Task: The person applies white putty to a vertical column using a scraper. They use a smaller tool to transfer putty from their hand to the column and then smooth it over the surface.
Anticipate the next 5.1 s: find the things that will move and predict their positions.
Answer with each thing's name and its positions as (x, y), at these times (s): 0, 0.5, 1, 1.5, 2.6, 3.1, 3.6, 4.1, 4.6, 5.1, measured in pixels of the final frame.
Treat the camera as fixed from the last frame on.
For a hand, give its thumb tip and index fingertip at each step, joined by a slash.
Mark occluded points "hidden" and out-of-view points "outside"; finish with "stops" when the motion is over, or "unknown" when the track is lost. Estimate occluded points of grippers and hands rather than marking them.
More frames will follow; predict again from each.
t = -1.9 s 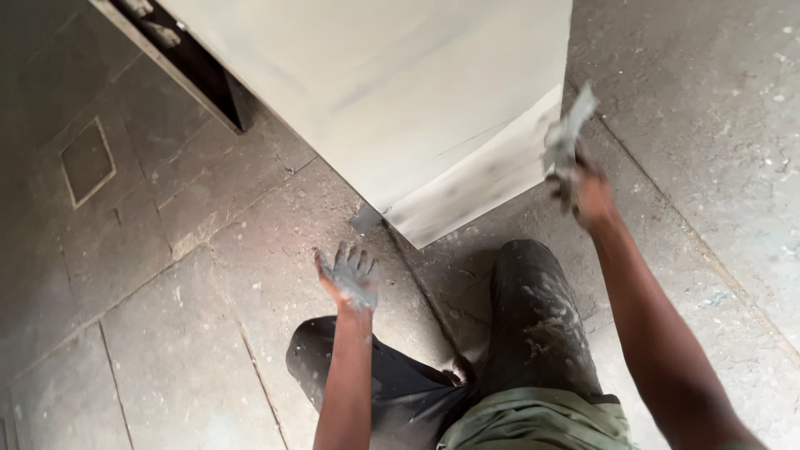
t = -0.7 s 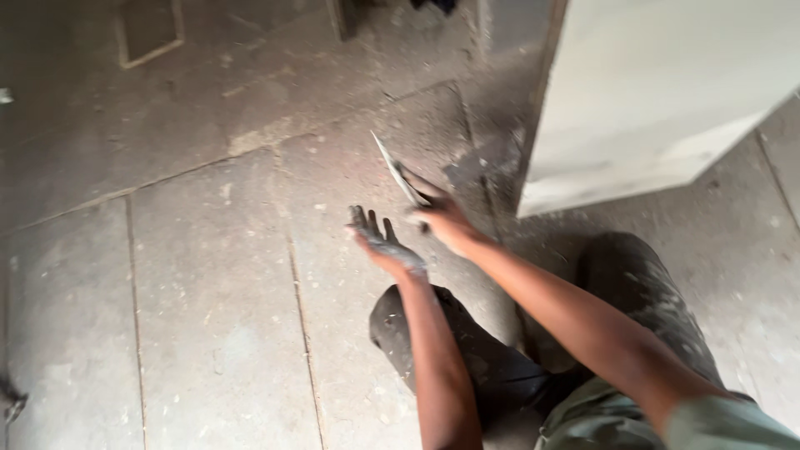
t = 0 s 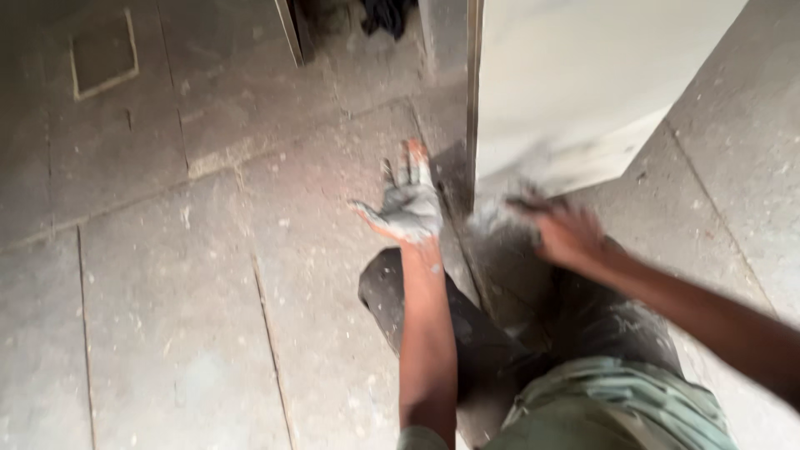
wide metal putty scraper: (506, 210) (526, 90) (671, 120) (546, 260) outside (623, 189) (544, 280) (623, 145) (517, 177) (365, 189)
left hand: (349, 206)/(388, 159) (346, 200)/(373, 170) (362, 213)/(382, 187) (521, 209)/(531, 223) (401, 194)/(456, 140) (487, 196)/(466, 199) (492, 176)/(488, 199) (388, 185)/(404, 182) (349, 199)/(369, 175) (321, 222)/(323, 197)
right hand: (545, 228)/(502, 196) (557, 127)/(525, 104) (678, 157)/(648, 126) (589, 299)/(551, 268) outside (634, 211)/(614, 197) (586, 303)/(557, 280) (598, 174)/(630, 144) (482, 204)/(526, 181) (385, 216)/(383, 184)

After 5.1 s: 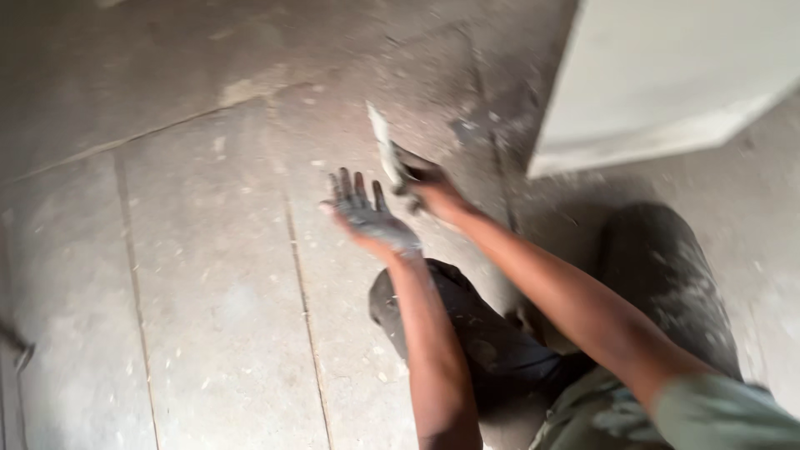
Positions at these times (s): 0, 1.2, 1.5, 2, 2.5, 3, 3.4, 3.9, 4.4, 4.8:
wide metal putty scraper: (389, 155) (572, 83) (724, 78) (641, 192) (617, 245) (597, 242) (646, 216) outside outside outside
left hand: (336, 205)/(340, 169) (348, 173)/(379, 130) (344, 200)/(370, 158) (564, 197)/(540, 186) (557, 241)/(521, 161) (489, 220)/(521, 147) (491, 179)/(517, 151) (452, 197)/(472, 174) stops
right hand: (409, 188)/(410, 148) (607, 118)/(570, 94) (724, 134)/(701, 94) (670, 248)/(652, 204) (653, 322)/(620, 258) (607, 294)/(601, 241) (664, 271)/(637, 209) (753, 41)/outside (666, 57)/outside outside

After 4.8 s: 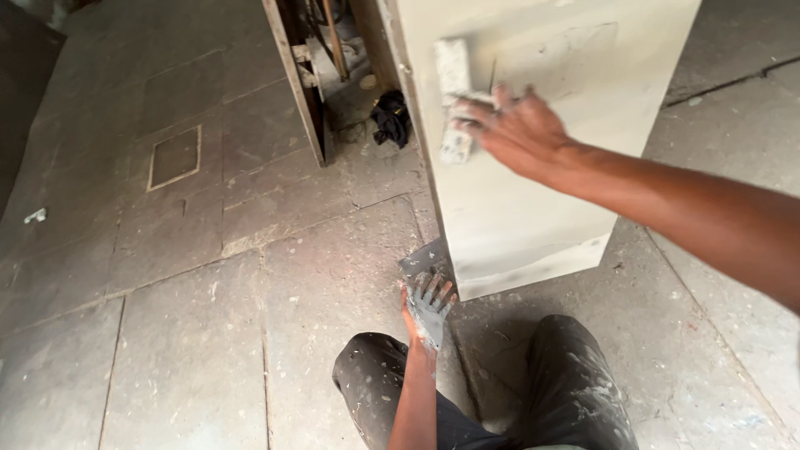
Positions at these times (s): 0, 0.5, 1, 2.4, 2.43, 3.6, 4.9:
wide metal putty scraper: (456, 100) (661, 116) (499, 337) (571, 101) (566, 114) (483, 106) (514, 313)
left hand: (402, 286)/(422, 275) (415, 269)/(430, 253) (458, 239)/(474, 223) (386, 289)/(413, 274) (388, 289)/(414, 274) (390, 281)/(416, 261) (482, 255)/(516, 246)
right hand: (514, 121)/(472, 112) (663, 174)/(646, 113) (543, 362)/(517, 322) (567, 154)/(564, 95) (567, 164)/(559, 107) (537, 151)/(483, 130) (551, 355)/(528, 311)

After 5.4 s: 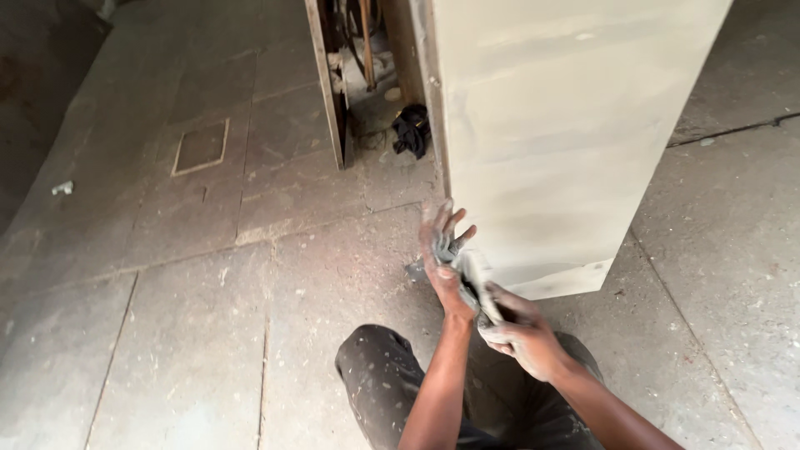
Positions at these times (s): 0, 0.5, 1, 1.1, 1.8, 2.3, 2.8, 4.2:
wide metal putty scraper: (479, 284) (465, 112) (692, 97) (691, 115) (448, 110) (441, 267) hidden (569, 200)
left hand: (432, 268)/(423, 206) (346, 269)/(389, 222) (337, 295)/(377, 249) (328, 303)/(367, 257) (296, 333)/(329, 278) (311, 268)/(342, 214) (288, 295)/(321, 242) (400, 293)/(422, 289)
right hand: (493, 333)/(483, 281) (518, 145)/(469, 131) (715, 138)/(671, 107) (682, 167)/(648, 127) (451, 167)/(456, 146) (487, 275)/(465, 282) (489, 75)/(503, 38) (559, 239)/(564, 196)

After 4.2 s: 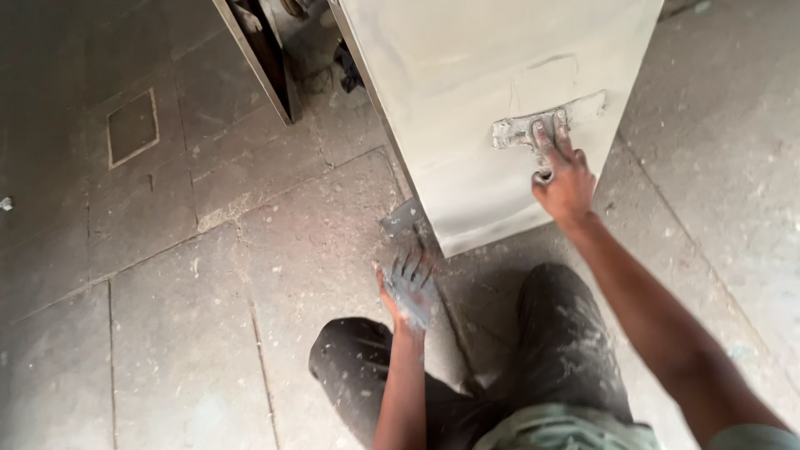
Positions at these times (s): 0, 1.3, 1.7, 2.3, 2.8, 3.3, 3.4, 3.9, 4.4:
wide metal putty scraper: (546, 124) (455, 246) (490, 264) (575, 75) (363, 239) (432, 260) (438, 250) (478, 247) (641, 51)
left hand: (376, 266)/(401, 251) (412, 257)/(399, 208) (312, 270)/(361, 224) (268, 317)/(310, 261) (271, 294)/(298, 258) (352, 266)/(340, 215) (384, 267)/(366, 207) (265, 269)/(324, 184) (220, 364)/(267, 292)
right hand: (540, 171)/(539, 121) (476, 295)/(463, 253) (500, 296)/(478, 257) (564, 119)/(571, 88) (387, 284)/(376, 238) (462, 322)/(440, 267) (461, 318)/(442, 256) (495, 286)/(470, 235) (624, 80)/(622, 59)

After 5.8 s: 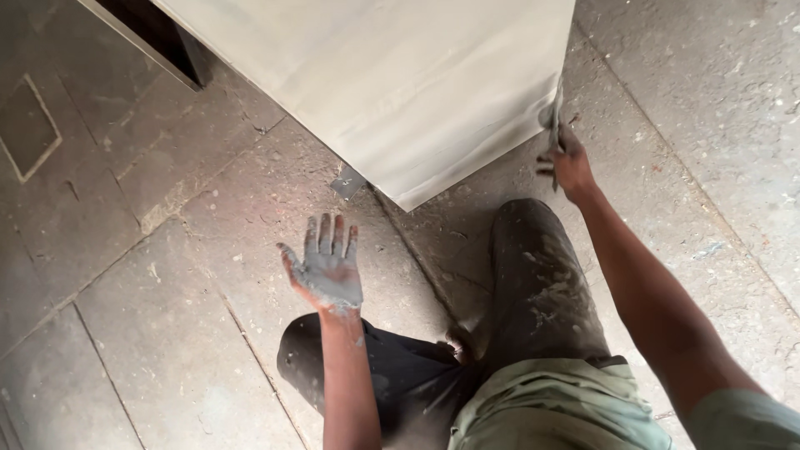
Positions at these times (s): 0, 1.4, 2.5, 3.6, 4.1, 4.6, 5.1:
wide metal putty scraper: (555, 117) (315, 259) (492, 120) (379, 240) (451, 223) (548, 109) (357, 221)
left hand: (279, 252)/(312, 219) (265, 292)/(240, 237) (248, 281)/(288, 222) (335, 257)/(329, 217) (260, 264)/(313, 192) (240, 277)/(286, 214) (227, 287)/(262, 221)
right hand: (551, 148)/(555, 118) (352, 301)/(329, 271) (491, 157)/(497, 124) (412, 269)/(404, 279) (468, 257)/(455, 223) (547, 132)/(548, 111) (368, 243)/(362, 224)

